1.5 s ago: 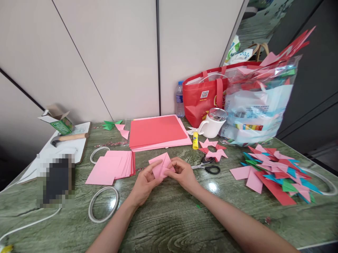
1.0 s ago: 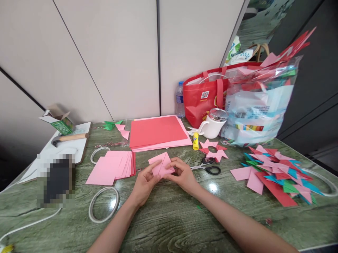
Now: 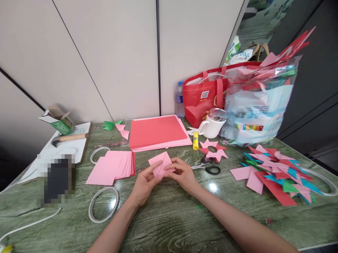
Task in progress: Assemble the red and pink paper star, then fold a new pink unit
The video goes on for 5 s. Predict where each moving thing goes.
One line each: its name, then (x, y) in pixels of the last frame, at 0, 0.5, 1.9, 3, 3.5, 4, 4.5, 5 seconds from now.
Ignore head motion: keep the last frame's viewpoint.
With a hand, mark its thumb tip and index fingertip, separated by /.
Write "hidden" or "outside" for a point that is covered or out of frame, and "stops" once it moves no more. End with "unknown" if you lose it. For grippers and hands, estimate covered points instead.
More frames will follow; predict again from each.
folded pink paper unit: (161, 166) (160, 165) (158, 163) (162, 169) (164, 172) (164, 167) (162, 160) (162, 161)
left hand: (164, 176)/(163, 160) (164, 176)/(161, 160) (163, 176)/(165, 168) (157, 168)/(154, 159) (157, 168)/(156, 169) (158, 170)/(157, 163) (161, 173)/(163, 170) (163, 174)/(164, 169)
right hand: (164, 175)/(164, 170) (165, 173)/(164, 169) (171, 164)/(167, 164) (168, 167)/(168, 161) (167, 166)/(167, 165) (170, 166)/(169, 166) (169, 169)/(169, 166) (164, 174)/(163, 170)

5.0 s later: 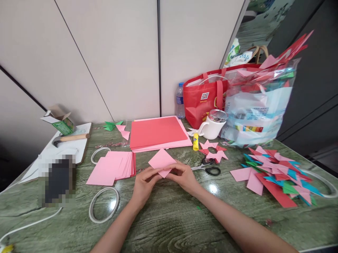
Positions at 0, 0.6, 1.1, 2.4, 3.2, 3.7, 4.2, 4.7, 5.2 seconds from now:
folded pink paper unit: (163, 162) (161, 163) (162, 164) (164, 170) (162, 170) (160, 166) (162, 168) (163, 172) (163, 172)
left hand: (163, 175)/(165, 169) (162, 174)/(160, 172) (163, 174)/(159, 172) (167, 177)/(164, 174) (166, 176)/(162, 173) (163, 173)/(157, 169) (163, 172)/(160, 170) (156, 167)/(158, 165) (159, 170)/(153, 160)
right hand: (165, 175)/(164, 170) (165, 174)/(169, 168) (165, 174)/(172, 165) (163, 174)/(167, 176) (162, 178)/(166, 175) (163, 174)/(166, 168) (165, 170)/(163, 170) (168, 169)/(164, 169) (174, 168)/(168, 168)

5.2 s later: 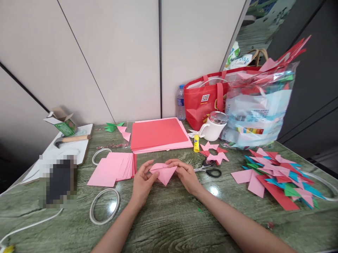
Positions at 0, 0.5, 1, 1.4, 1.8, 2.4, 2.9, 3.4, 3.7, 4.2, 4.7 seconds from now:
left hand: (160, 172)/(154, 161) (161, 172)/(157, 162) (160, 173)/(159, 167) (159, 172)/(158, 170) (165, 174)/(165, 173) (162, 173)/(162, 168) (160, 170)/(160, 170) (162, 173)/(161, 174) (162, 173)/(162, 176) (163, 175)/(158, 171) (162, 174)/(158, 170)
right hand: (175, 169)/(169, 170) (168, 171)/(166, 170) (164, 180)/(162, 169) (164, 180)/(162, 170) (168, 172)/(167, 167) (167, 173)/(164, 174) (166, 173)/(165, 172) (165, 175)/(164, 174) (165, 177)/(167, 177) (165, 175)/(163, 177) (165, 173)/(161, 174)

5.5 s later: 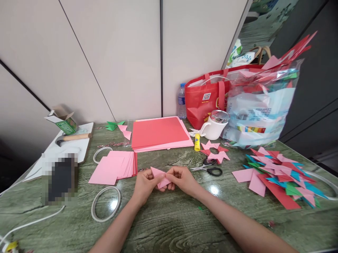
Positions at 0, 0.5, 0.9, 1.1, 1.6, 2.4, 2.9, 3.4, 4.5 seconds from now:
folded pink paper unit: (161, 178) (161, 176) (162, 176) (162, 177) (164, 179) (166, 174) stops
left hand: (167, 174)/(165, 177) (162, 169)/(161, 180) (162, 171)/(161, 181) (162, 171)/(162, 181) (162, 171)/(163, 180) (162, 170)/(164, 179) (173, 180)/(170, 187) (166, 175)/(161, 179) (164, 174)/(162, 179)

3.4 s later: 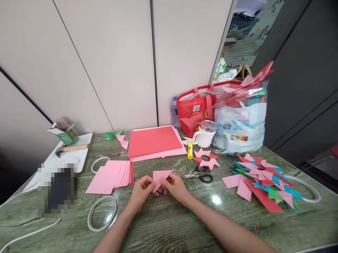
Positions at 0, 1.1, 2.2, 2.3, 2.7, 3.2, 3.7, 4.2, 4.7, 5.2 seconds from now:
left hand: (160, 183)/(156, 187) (158, 183)/(157, 188) (162, 186)/(163, 189) (162, 187)/(164, 189) (161, 185)/(164, 189) (159, 180)/(158, 185) (159, 180)/(160, 182) (160, 181)/(158, 184) (162, 186)/(160, 182) (159, 182)/(157, 181)

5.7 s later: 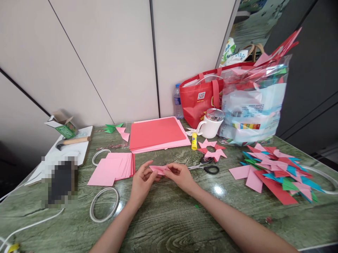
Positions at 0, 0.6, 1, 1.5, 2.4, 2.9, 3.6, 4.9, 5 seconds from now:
folded pink paper unit: (159, 169) (165, 173) (167, 174) (167, 176) (166, 177) (165, 179) (162, 175) stops
left hand: (159, 171)/(154, 162) (161, 173)/(161, 170) (163, 175)/(160, 170) (166, 178)/(160, 180) (167, 181)/(163, 181) (164, 176)/(163, 181) (158, 171)/(155, 172) (164, 178)/(165, 174) (163, 176)/(164, 177)
right hand: (163, 172)/(162, 171) (165, 170)/(165, 172) (164, 173)/(164, 171) (164, 174)/(165, 173) (164, 175)/(165, 174) (163, 175)/(162, 174) (158, 187)/(157, 178) (162, 176)/(163, 171) (162, 175)/(162, 172)

